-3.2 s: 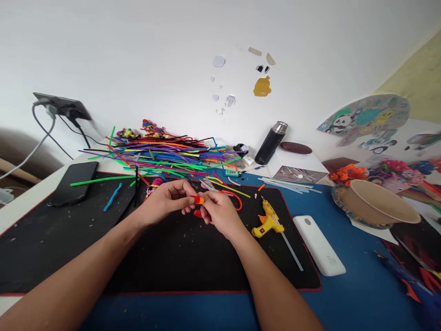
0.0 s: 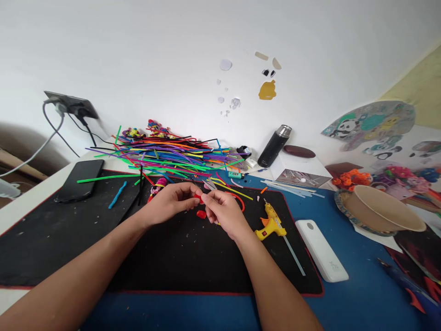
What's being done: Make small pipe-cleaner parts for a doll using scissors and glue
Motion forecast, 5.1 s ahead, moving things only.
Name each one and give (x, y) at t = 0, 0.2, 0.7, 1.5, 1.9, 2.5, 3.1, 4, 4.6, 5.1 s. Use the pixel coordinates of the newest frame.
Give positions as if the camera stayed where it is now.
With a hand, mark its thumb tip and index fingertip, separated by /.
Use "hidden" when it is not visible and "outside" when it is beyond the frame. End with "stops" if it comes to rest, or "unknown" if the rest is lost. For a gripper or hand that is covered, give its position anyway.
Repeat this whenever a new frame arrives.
left hand: (202, 201)/(201, 199) (202, 202)/(202, 198) (202, 201)/(200, 199) (201, 204)/(203, 209) (195, 203)/(204, 208) (203, 197)/(201, 193) (204, 197)/(200, 205) (210, 200)/(203, 197) stops
right hand: (200, 194)/(204, 206) (202, 192)/(206, 206) (202, 192)/(207, 206) (202, 192)/(211, 205) (203, 193)/(212, 204) (210, 188)/(218, 198) (204, 191)/(211, 200) (209, 187)/(214, 197) (207, 188)/(207, 195) (205, 189)/(207, 195)

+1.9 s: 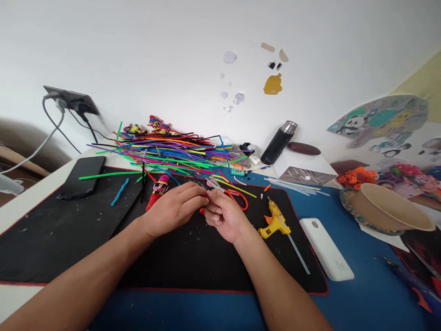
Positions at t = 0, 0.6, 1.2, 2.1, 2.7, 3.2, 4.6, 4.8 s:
left hand: (199, 200)/(208, 206) (206, 195)/(205, 191) (208, 195)/(204, 203) (214, 198)/(207, 195) (209, 192)/(205, 195) (210, 196)/(207, 196) (207, 187)/(203, 192) (207, 189)/(205, 190)
right hand: (207, 191)/(216, 202) (214, 186)/(222, 196) (207, 189)/(215, 198) (213, 185)/(218, 195) (211, 185)/(211, 193) stops

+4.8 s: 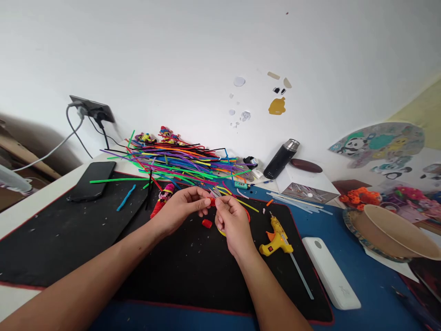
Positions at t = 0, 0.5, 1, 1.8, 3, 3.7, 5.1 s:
right hand: (217, 197)/(216, 205) (216, 198)/(215, 204) (214, 199)/(214, 204) (214, 199)/(215, 204) (213, 200)/(213, 206) (212, 201)/(213, 206) (211, 207)/(210, 209)

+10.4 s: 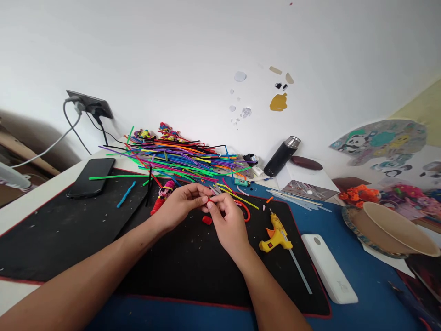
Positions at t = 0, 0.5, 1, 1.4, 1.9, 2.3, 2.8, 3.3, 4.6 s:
right hand: (209, 203)/(210, 203) (216, 197)/(217, 201) (217, 196)/(218, 202) (216, 196)/(218, 203) (214, 197)/(217, 203) (217, 194)/(219, 201) (216, 196)/(217, 202) (217, 195)/(218, 201) (214, 196)/(212, 199)

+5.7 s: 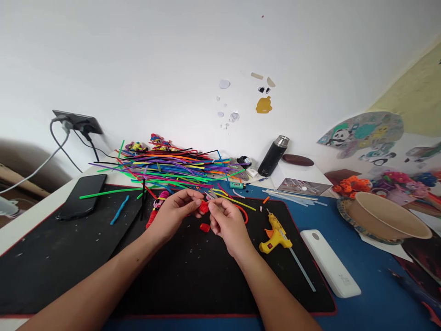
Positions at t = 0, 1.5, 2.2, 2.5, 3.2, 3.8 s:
right hand: (209, 201)/(209, 207) (206, 206)/(210, 215) (210, 202)/(212, 217) (211, 201)/(209, 213) (211, 200)/(213, 210) (211, 200)/(212, 207)

